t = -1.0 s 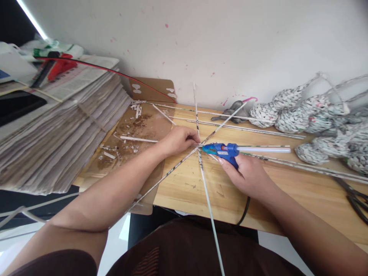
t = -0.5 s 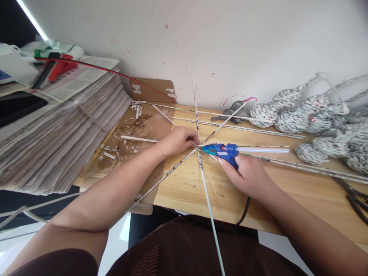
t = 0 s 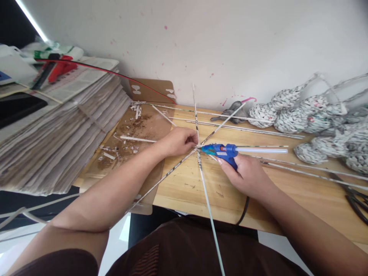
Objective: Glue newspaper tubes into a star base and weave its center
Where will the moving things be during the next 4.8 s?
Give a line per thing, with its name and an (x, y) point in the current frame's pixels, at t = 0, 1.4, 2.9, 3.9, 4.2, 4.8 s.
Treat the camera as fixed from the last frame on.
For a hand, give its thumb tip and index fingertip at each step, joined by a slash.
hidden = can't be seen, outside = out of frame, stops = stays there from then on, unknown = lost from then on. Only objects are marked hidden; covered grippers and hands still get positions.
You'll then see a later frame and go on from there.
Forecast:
blue hot glue gun: (222, 151) (223, 147) (233, 143) (232, 140) (237, 138) (245, 132)
right hand: (220, 161)/(228, 166) (221, 156)/(224, 161) (228, 153)/(234, 164) (228, 146)/(225, 152) (232, 146)/(229, 150) (240, 140)/(237, 140)

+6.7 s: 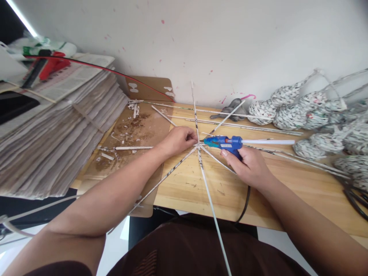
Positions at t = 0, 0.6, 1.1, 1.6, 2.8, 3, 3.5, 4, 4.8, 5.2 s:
right hand: (224, 153)/(232, 161) (223, 153)/(228, 160) (222, 154)/(224, 158) (222, 153)/(226, 159) (222, 154)/(227, 162) (223, 153)/(225, 159) (222, 152)/(224, 159) (223, 149)/(224, 158) (221, 143)/(225, 153) (222, 143)/(226, 154)

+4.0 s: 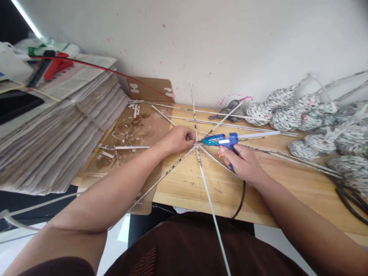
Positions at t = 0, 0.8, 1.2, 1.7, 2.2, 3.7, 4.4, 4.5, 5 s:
left hand: (193, 142)/(193, 143) (193, 142)/(193, 142) (194, 146)/(195, 140) (195, 144)/(194, 141) (198, 135)/(198, 134) (194, 139)/(194, 140) stops

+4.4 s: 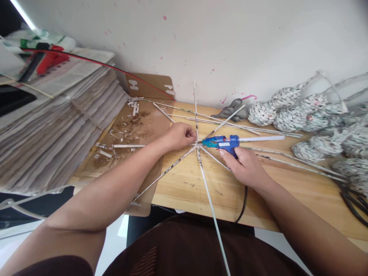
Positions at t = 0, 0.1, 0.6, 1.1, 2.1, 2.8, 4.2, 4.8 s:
blue hot glue gun: (223, 143) (223, 143) (225, 143) (226, 141) (225, 139) (222, 130) stops
right hand: (221, 152)/(228, 161) (221, 153)/(229, 161) (223, 151)/(229, 162) (223, 147)/(225, 159) (222, 142)/(225, 153) (221, 128)/(225, 143) (216, 132)/(224, 145) (219, 132)/(227, 143)

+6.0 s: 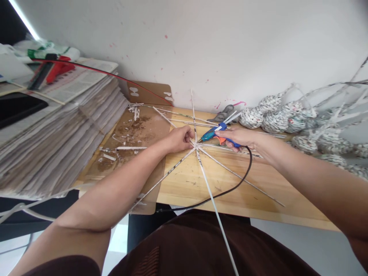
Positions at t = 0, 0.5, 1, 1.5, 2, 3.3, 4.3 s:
right hand: (214, 133)/(221, 141) (217, 131)/(223, 140) (215, 134)/(222, 145) (214, 135)/(222, 147) (216, 132)/(225, 144) (215, 135)/(223, 146) (217, 136)/(225, 148)

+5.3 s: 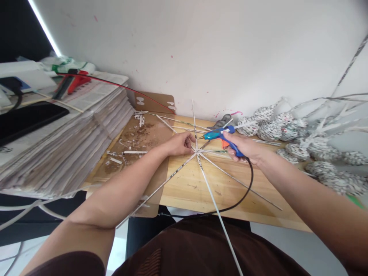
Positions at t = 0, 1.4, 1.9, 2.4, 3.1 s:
blue hot glue gun: (221, 133) (243, 176) (196, 173) (85, 169) (129, 129)
left hand: (193, 153)/(193, 143) (222, 217)/(220, 191) (191, 228)/(197, 202) (78, 224)/(93, 203) (121, 142)/(118, 141)
right hand: (223, 132)/(226, 147) (240, 221)/(234, 194) (232, 220)/(222, 195) (215, 198)/(209, 184) (217, 196)/(211, 193)

